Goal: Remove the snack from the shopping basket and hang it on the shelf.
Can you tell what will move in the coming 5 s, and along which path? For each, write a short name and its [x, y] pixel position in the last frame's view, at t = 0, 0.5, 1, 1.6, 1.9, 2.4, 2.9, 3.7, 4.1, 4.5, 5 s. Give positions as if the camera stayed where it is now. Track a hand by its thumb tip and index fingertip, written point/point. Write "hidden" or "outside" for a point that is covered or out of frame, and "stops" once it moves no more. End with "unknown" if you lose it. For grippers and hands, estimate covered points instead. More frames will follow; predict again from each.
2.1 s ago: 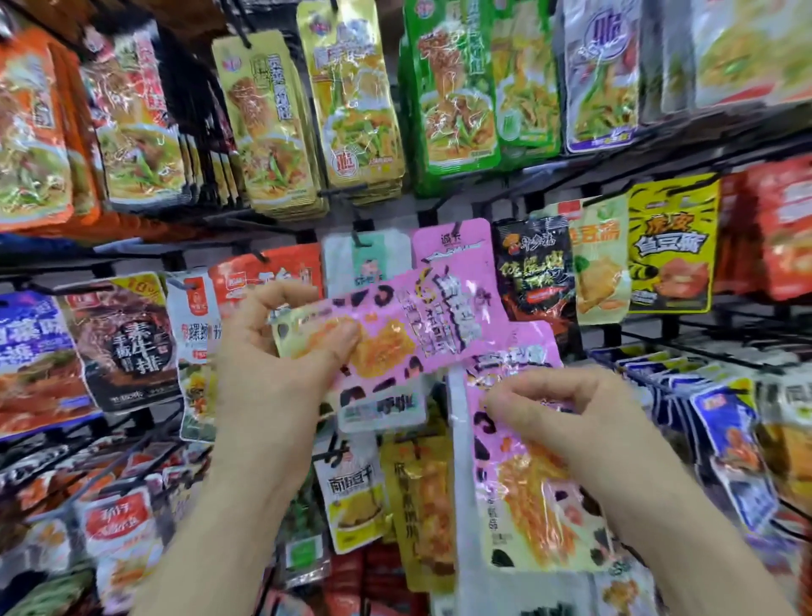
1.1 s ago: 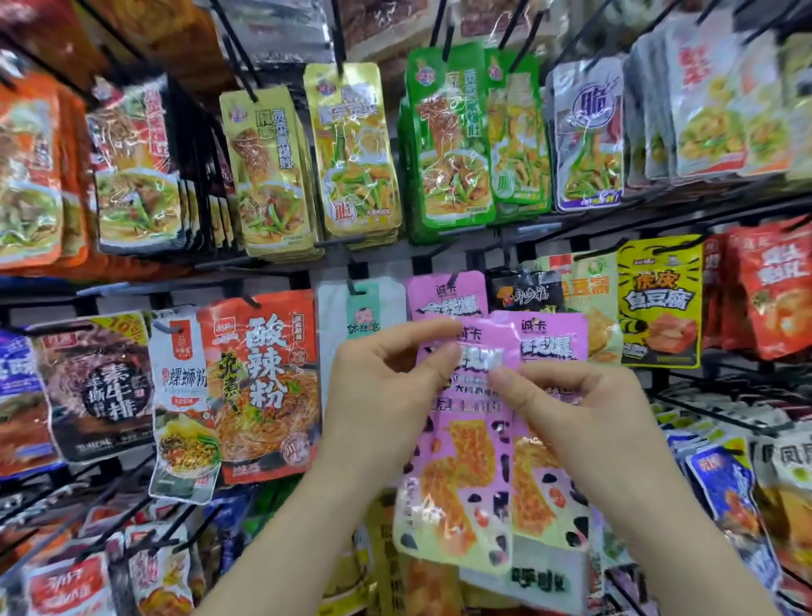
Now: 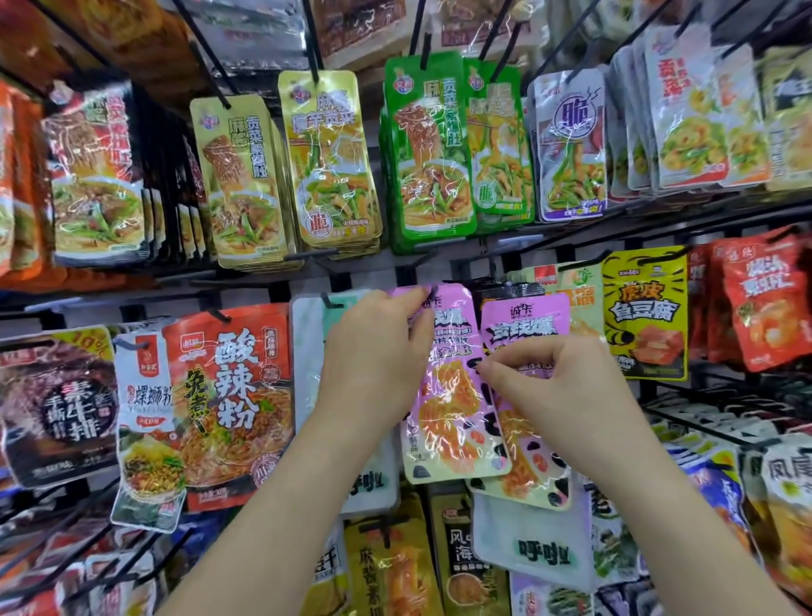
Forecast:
pink leopard-print snack packet: [530, 406] [565, 421] [546, 440] [443, 386] [448, 379] [449, 384] [438, 374] [441, 347] stops
white and mint translucent snack packet: [533, 536] [557, 540] [575, 568] [565, 456] [578, 485] [588, 471] [532, 454] [544, 449] [619, 425] [585, 473] [340, 414]
left hand: [431, 301]/[429, 280] [454, 373]/[403, 300] [473, 337]/[441, 295] [426, 307]/[427, 277] [433, 296]/[432, 267] [432, 306]/[426, 274] [432, 349]/[404, 300] [517, 400]/[577, 366] [597, 332]/[583, 327] [539, 314]/[515, 295] [294, 316]/[304, 284]
right hand: [479, 353]/[481, 372] [547, 413]/[641, 281] [538, 439]/[574, 343] [536, 380]/[500, 339] [538, 375]/[500, 328] [547, 383]/[517, 366] [505, 382]/[467, 349] [526, 397]/[513, 305] [608, 304]/[588, 262] [591, 351]/[566, 333] [367, 339]/[351, 299]

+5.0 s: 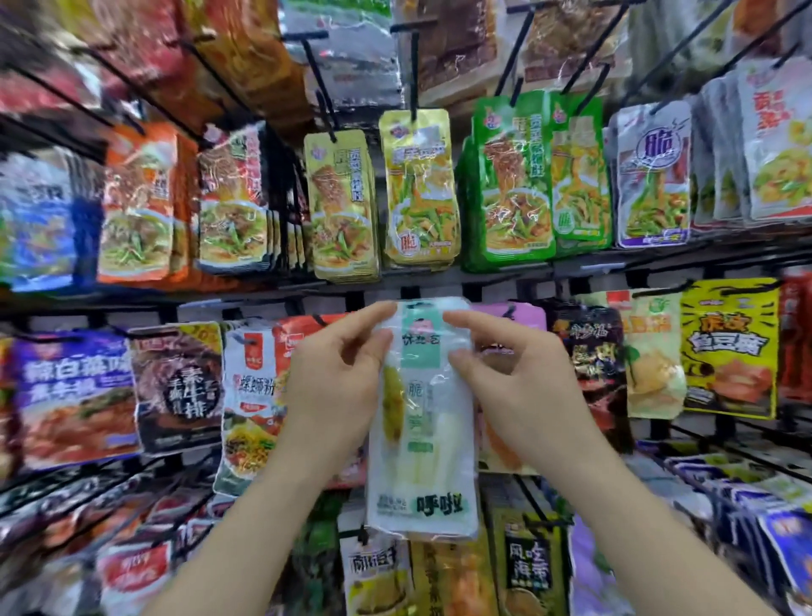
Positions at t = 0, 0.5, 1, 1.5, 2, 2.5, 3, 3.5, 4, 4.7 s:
white and mint translucent snack packet: [422, 417] [409, 417] [418, 413] [416, 412] [418, 401] [418, 401] [418, 401] hidden hidden hidden
left hand: [388, 325]/[397, 298] [381, 331]/[390, 299] [394, 383]/[379, 326] [416, 350]/[399, 285] [440, 442]/[406, 328] [410, 417]/[397, 343] outside unknown
right hand: [451, 350]/[439, 314] [439, 354]/[431, 317] [449, 378]/[448, 342] [446, 401]/[452, 346] [435, 475]/[468, 397] [444, 454]/[465, 398] outside unknown

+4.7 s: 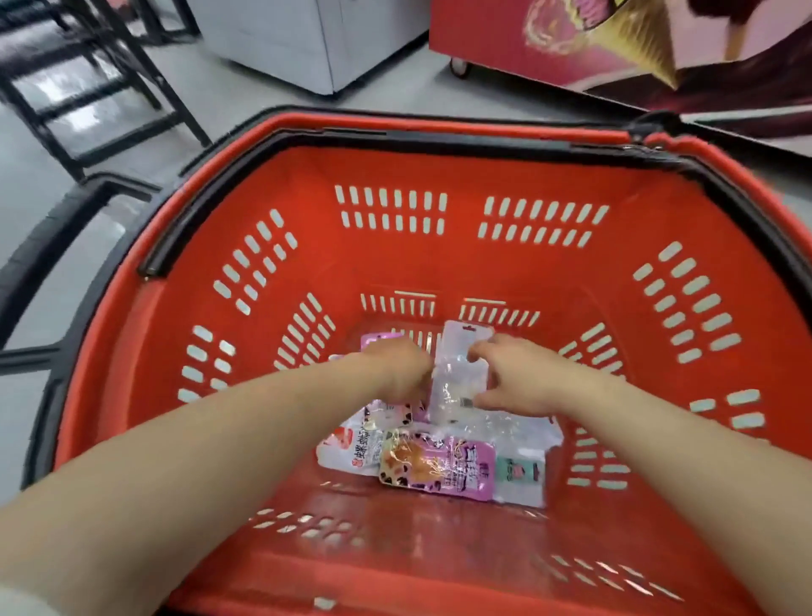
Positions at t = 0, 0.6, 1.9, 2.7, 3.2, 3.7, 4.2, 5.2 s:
white and mint translucent snack packet: [514, 467] [514, 467] [569, 406] outside hidden hidden hidden hidden
pink leopard-print snack packet: hidden [345, 388] [363, 393] outside hidden hidden hidden hidden
pink leopard-print snack packet: [381, 345] [381, 345] [385, 412] hidden hidden hidden hidden hidden
pink leopard-print snack packet: [438, 464] [457, 433] [491, 334] outside hidden hidden hidden hidden
left hand: [424, 390]/[422, 379] [456, 430]/[447, 427] [372, 392]/[366, 384] outside unknown
right hand: [471, 396]/[467, 351] [457, 443]/[469, 410] [482, 329]/[497, 321] outside unknown

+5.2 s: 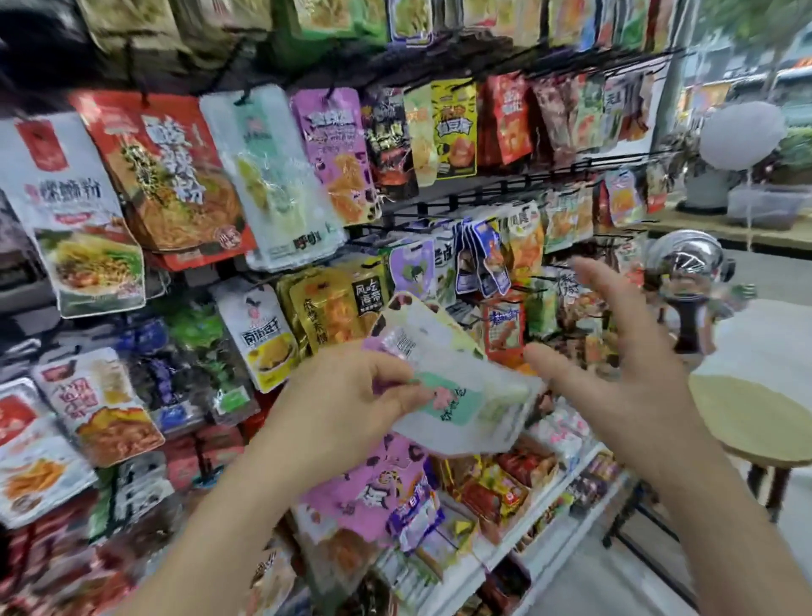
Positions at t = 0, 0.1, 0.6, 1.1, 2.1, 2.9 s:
white and mint translucent snack packet: [457, 391] [489, 356] [456, 289] [400, 237] [220, 197] [290, 164]
pink leopard-print snack packet: [349, 483] [379, 444] [356, 305] [243, 238] [121, 183] [196, 187]
pink leopard-print snack packet: [387, 495] [411, 457] [407, 343] [300, 262] hidden [252, 219]
pink leopard-print snack packet: hidden hidden [427, 352] [318, 258] hidden [272, 236]
left hand: [435, 382]/[427, 397] [462, 351]/[446, 379] [392, 237]/[387, 261] [296, 210]/[295, 204] [164, 82]/[178, 169] [216, 160]/[223, 121]
right hand: [524, 346]/[574, 255] [474, 369]/[477, 269] [452, 316]/[439, 289] [360, 178]/[374, 133] [240, 126]/[239, 80] [269, 86]/[267, 39]

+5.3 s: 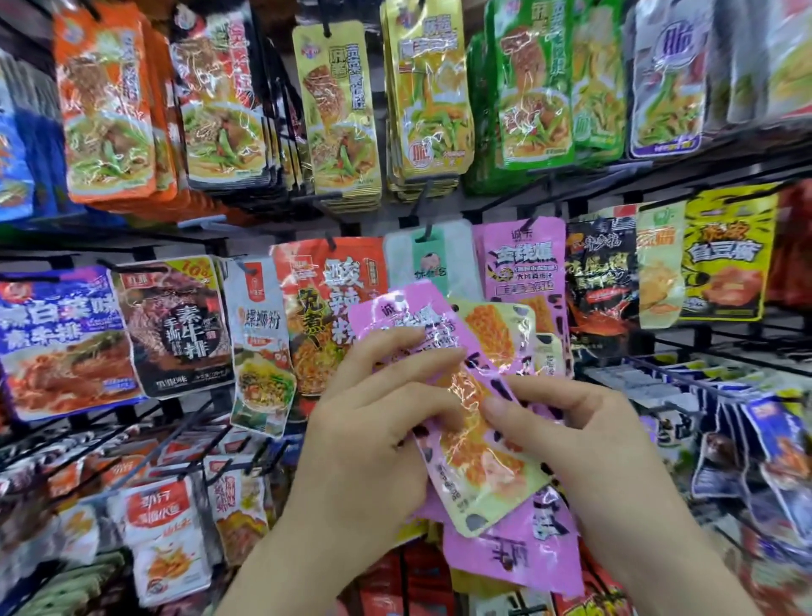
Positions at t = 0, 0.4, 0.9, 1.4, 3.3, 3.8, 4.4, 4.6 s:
pink leopard-print snack packet: [450, 406] [463, 407] [538, 310] [520, 312] [542, 294] [542, 294] [542, 294] hidden
pink leopard-print snack packet: [507, 425] [534, 396] [649, 311] [644, 325] [496, 468] [521, 455] [492, 332] [487, 344]
pink leopard-print snack packet: [546, 495] [565, 487] [692, 356] [695, 355] [667, 335] [626, 388] [562, 305] [551, 311]
left hand: [425, 407]/[460, 419] [419, 310]/[405, 288] [534, 212]/[542, 198] [529, 217]/[536, 202] [491, 399]/[502, 395] [558, 377]/[507, 403] [519, 271]/[531, 250] [505, 277]/[533, 192]
right hand: [486, 427]/[481, 386] [502, 434]/[511, 412] [600, 341]/[631, 338] [613, 354]/[628, 344] [689, 303]/[696, 284] [688, 323]/[741, 286] [542, 223]/[545, 230] [529, 226]/[536, 239]

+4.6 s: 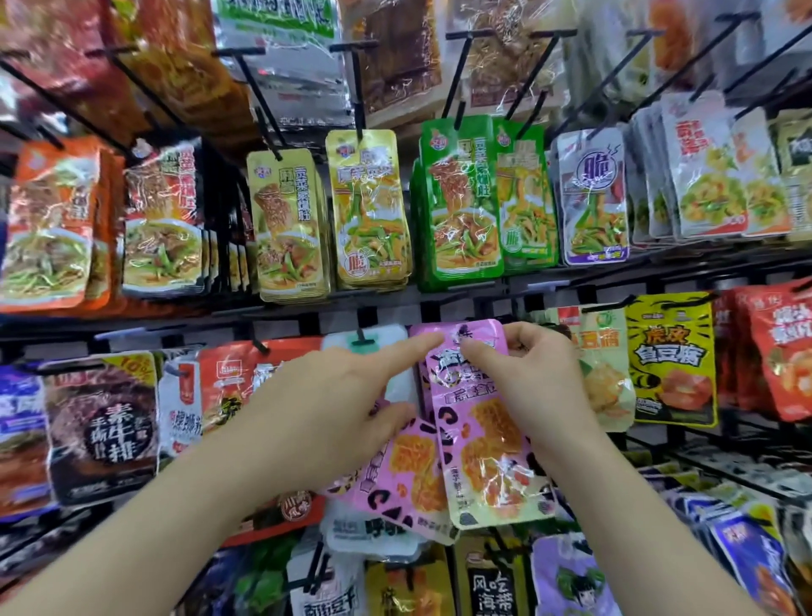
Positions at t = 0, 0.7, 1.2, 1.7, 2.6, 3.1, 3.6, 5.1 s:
pink leopard-print snack packet: [396, 476] [387, 534] [413, 479] [470, 514] [472, 425] [479, 414] [462, 407] [462, 407]
pink leopard-print snack packet: [482, 425] [466, 418] [466, 418] [466, 418] hidden hidden hidden hidden
left hand: [423, 395]/[448, 312] [416, 462]/[416, 460] [407, 407]/[411, 379] [444, 413]/[440, 367] [444, 340]/[454, 306] [442, 381]/[435, 336] [458, 427]/[438, 329] [474, 455]/[426, 355]
right hand: [458, 337]/[467, 348] [428, 396]/[444, 349] [413, 492]/[417, 464] [446, 445]/[467, 369] [466, 371]/[471, 313] [477, 402]/[512, 337] [460, 385]/[489, 330] [506, 408]/[504, 371]

